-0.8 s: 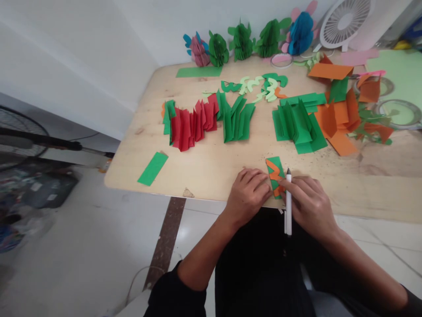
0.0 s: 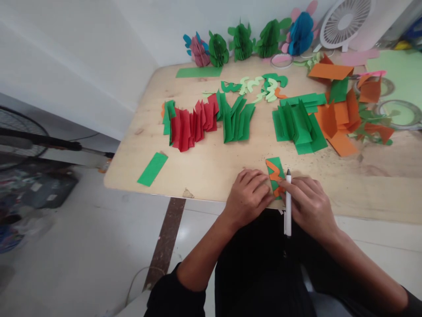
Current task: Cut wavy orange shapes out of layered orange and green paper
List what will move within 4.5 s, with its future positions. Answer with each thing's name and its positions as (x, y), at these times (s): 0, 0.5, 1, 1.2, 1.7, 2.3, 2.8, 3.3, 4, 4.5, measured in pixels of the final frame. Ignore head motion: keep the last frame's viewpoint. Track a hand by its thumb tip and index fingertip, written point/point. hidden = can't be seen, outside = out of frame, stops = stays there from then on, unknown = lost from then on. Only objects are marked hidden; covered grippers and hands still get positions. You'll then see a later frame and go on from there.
left hand: (275, 195)/(269, 193) (276, 197)/(271, 191) (274, 196)/(271, 195) (272, 196)/(273, 197) (273, 196)/(273, 198) (273, 186)/(274, 184) (276, 188)/(275, 180) (277, 191)/(275, 179) stops

